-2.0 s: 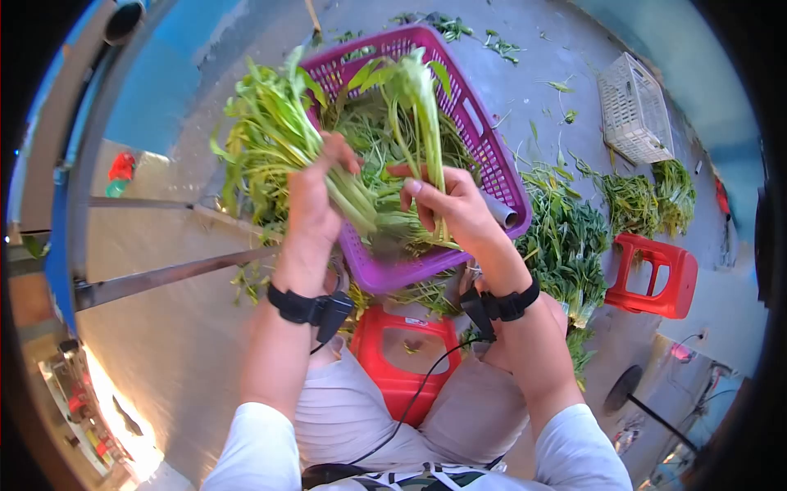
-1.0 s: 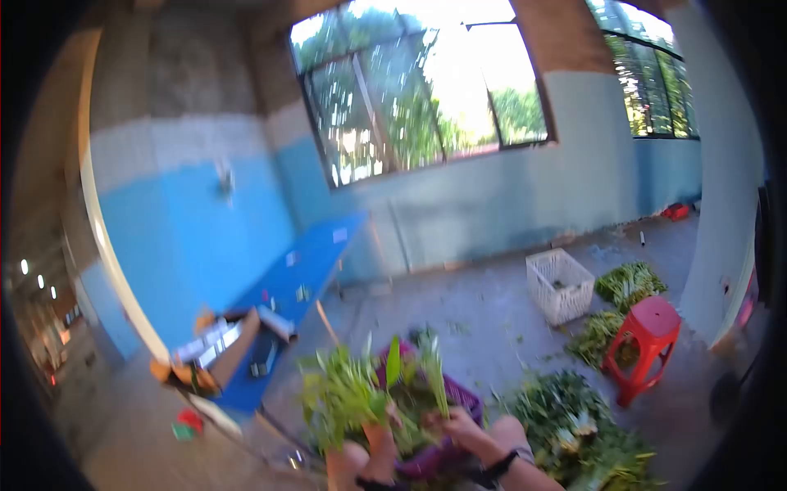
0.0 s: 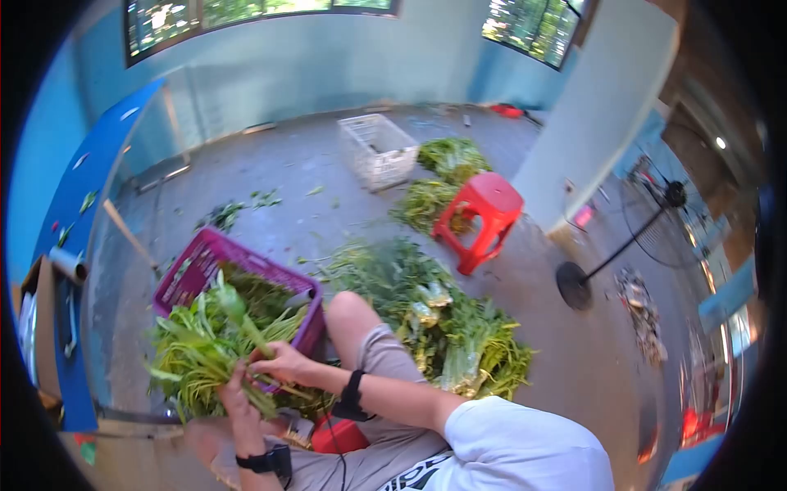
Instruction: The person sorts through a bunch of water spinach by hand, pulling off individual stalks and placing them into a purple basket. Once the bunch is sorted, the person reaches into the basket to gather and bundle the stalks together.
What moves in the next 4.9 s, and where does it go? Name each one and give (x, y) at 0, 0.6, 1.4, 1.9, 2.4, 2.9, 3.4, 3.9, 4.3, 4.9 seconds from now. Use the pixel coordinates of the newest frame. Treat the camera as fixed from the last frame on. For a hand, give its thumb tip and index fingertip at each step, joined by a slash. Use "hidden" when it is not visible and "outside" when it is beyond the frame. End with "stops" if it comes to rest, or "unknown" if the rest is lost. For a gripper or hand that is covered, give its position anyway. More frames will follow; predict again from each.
large bunch of water spinach: (203, 356) (215, 357) (246, 407) (258, 390) (239, 357) (211, 377) (240, 368) (228, 381) stops
small handful of water spinach stalks: (243, 322) (253, 313) (283, 356) (284, 320) (282, 332) (278, 325) (275, 333) (267, 347) (255, 352) (279, 335)
left hand: (239, 364)/(236, 364) (238, 365)/(242, 368) (274, 395)/(267, 393) (279, 382)/(278, 379) (281, 369)/(281, 369) (252, 370)/(250, 371) (270, 375)/(271, 372) (249, 374)/(257, 373) (246, 376)/(249, 376) (235, 376)/(238, 372)
right hand: (252, 366)/(248, 365) (261, 369)/(265, 368) (279, 383)/(281, 383) (290, 367)/(290, 366) (288, 372)/(288, 370) (280, 366)/(281, 361) (276, 366)/(277, 368) (282, 379)/(282, 389) (282, 384)/(286, 392) (304, 361)/(292, 355)

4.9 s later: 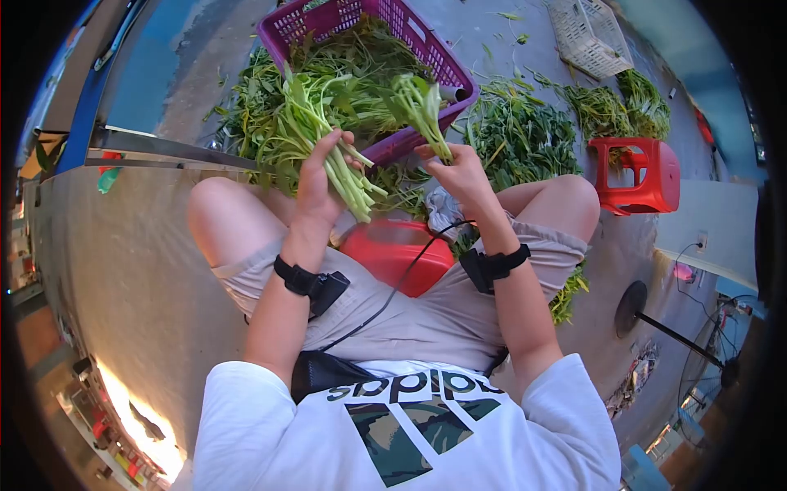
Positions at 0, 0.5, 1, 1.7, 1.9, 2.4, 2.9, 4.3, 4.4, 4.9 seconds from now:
large bunch of water spinach: (314, 135) (308, 135) (308, 136) (305, 136) (300, 134) (304, 135) (313, 126) (324, 113) (332, 108) (331, 95)
small handful of water spinach stalks: (422, 117) (390, 131) (389, 135) (391, 127) (388, 127) (395, 139) (408, 133) (416, 108) (420, 106) (453, 111)
left hand: (334, 134)/(340, 131) (314, 131)/(317, 131) (321, 135)/(325, 130) (333, 137)/(336, 130) (339, 136)/(339, 131) (362, 147)/(349, 137) (379, 150)/(361, 135) (405, 166)/(397, 150) (406, 160)/(401, 142) (403, 145)/(397, 138)
right hand: (431, 165)/(420, 148) (383, 188)/(381, 191) (367, 185)/(366, 187) (373, 177)/(375, 178) (371, 175)/(373, 180) (392, 159)/(376, 179) (395, 151)/(384, 168) (420, 133)/(390, 139) (421, 137)/(392, 141) (435, 129)/(424, 120)

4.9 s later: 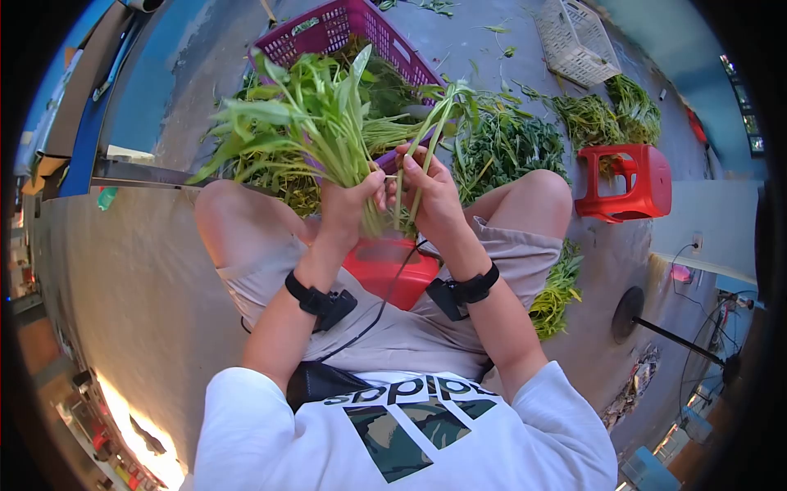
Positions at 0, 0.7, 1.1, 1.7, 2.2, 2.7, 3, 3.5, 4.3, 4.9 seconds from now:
large bunch of water spinach: (314, 129) (290, 146) (287, 148) (297, 146) (241, 184) (298, 155) (294, 152) (253, 160) (335, 153) (332, 155)
small handful of water spinach stalks: (428, 137) (368, 124) (370, 129) (369, 143) (383, 130) (374, 129) (372, 143) (404, 135) (397, 139) (382, 146)
left hand: (381, 173)/(376, 167) (354, 195)/(344, 185) (354, 189)/(349, 182) (356, 180)/(351, 181) (294, 166)/(290, 167) (358, 187)/(353, 179) (359, 189)/(357, 189) (321, 176)/(310, 174) (367, 206)/(367, 200) (361, 208)/(363, 203)
right hand: (411, 156)/(401, 147) (358, 180)/(353, 163) (363, 197)/(356, 163) (365, 198)/(357, 177) (375, 188)/(367, 168) (366, 190)/(360, 164) (365, 196)/(356, 172) (391, 168)/(380, 149) (370, 176)/(367, 173) (374, 199)/(373, 198)

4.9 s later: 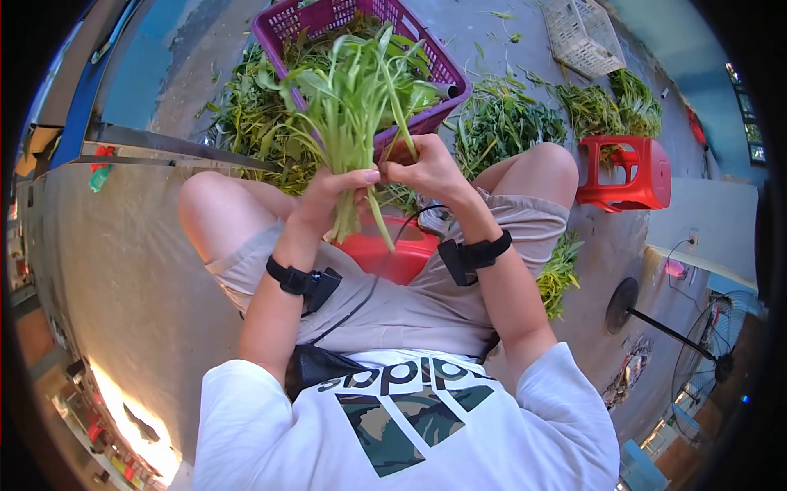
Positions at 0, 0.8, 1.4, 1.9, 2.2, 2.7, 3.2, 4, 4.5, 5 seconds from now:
large bunch of water spinach: (344, 117) (267, 126) (262, 129) (261, 129) (264, 132) (287, 124) (322, 121) (266, 135) (316, 130) (246, 135)
small handful of water spinach stalks: (397, 110) (365, 138) (364, 135) (373, 122) (372, 123) (381, 125) (375, 138) (363, 130) (358, 139) (316, 158)
left hand: (374, 173)/(375, 169) (324, 140)/(316, 137) (312, 139)/(315, 137) (308, 134)/(312, 136) (338, 145)/(335, 138) (351, 153)/(348, 141) (368, 166)/(375, 159) (325, 143)/(322, 139) (356, 163)/(361, 160) (303, 136)/(297, 139)
right hand: (387, 166)/(385, 166) (367, 199)/(356, 205) (371, 192)/(365, 200) (371, 172)/(365, 170) (354, 178)/(354, 171) (397, 143)/(374, 181) (383, 152)/(374, 205) (386, 153)/(372, 206) (366, 173)/(359, 213) (368, 195)/(362, 210)

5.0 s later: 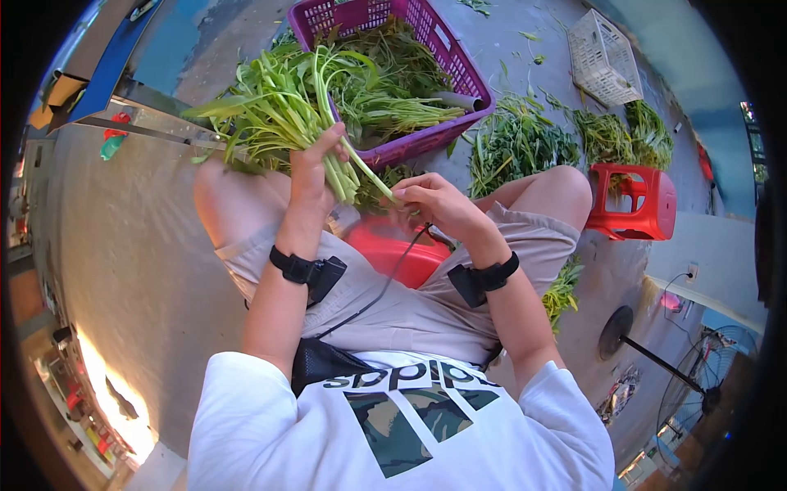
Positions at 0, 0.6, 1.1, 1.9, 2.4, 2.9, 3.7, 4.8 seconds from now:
large bunch of water spinach: (283, 117) (277, 128) (272, 117) (299, 108) (285, 71) (352, 63) (388, 73) (486, 96)
small handful of water spinach stalks: (350, 150) (344, 149) (337, 140) hidden hidden hidden hidden hidden
left hand: (340, 126)/(333, 128) (327, 127)/(323, 145) (322, 122)/(320, 139) (355, 130)/(352, 126) (332, 104)/(338, 96) (374, 122)/(379, 115) (381, 145)/(379, 123) (378, 119)/(383, 101)
right hand: (397, 192)/(389, 206) (389, 196)/(388, 197) (398, 170)/(392, 160) (376, 176)/(376, 159) (409, 150)/(405, 147) (389, 79)/(382, 70) (410, 104)/(400, 82) (461, 84)/(434, 73)

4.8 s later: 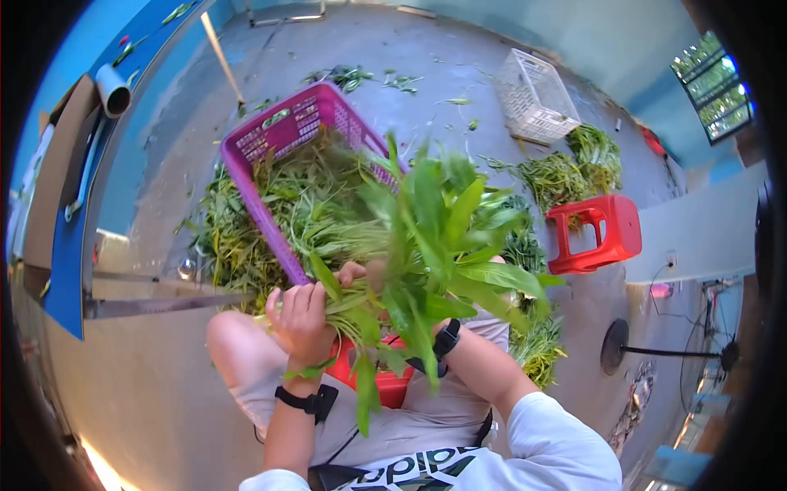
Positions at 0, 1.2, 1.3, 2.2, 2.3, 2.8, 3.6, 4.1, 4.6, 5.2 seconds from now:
large bunch of water spinach: (424, 264) (239, 271) (235, 268) (258, 275) (271, 279) (308, 277) (312, 294) (279, 306) (250, 316) (265, 311)
leafy handful of water spinach stalks: (344, 233) (341, 243) (339, 237) (345, 218) (341, 230) (373, 243) (371, 256) (352, 259) (330, 265) (350, 265)
left hand: (328, 300)/(328, 284) (274, 268)/(273, 270) (275, 266)/(274, 269) (324, 293)/(319, 284) (341, 302)/(332, 289) (366, 324)/(360, 309) (372, 353)/(366, 325) (353, 347)/(342, 329) (303, 331)/(300, 322) (329, 337)/(321, 326)
right hand: (395, 278)/(367, 270) (354, 228)/(357, 225) (352, 217)/(356, 214) (348, 262)/(351, 245) (342, 280)/(347, 259) (362, 298)/(366, 280) (371, 317)/(371, 305) (355, 331)/(356, 320) (335, 313)/(335, 302) (339, 314)/(342, 302)

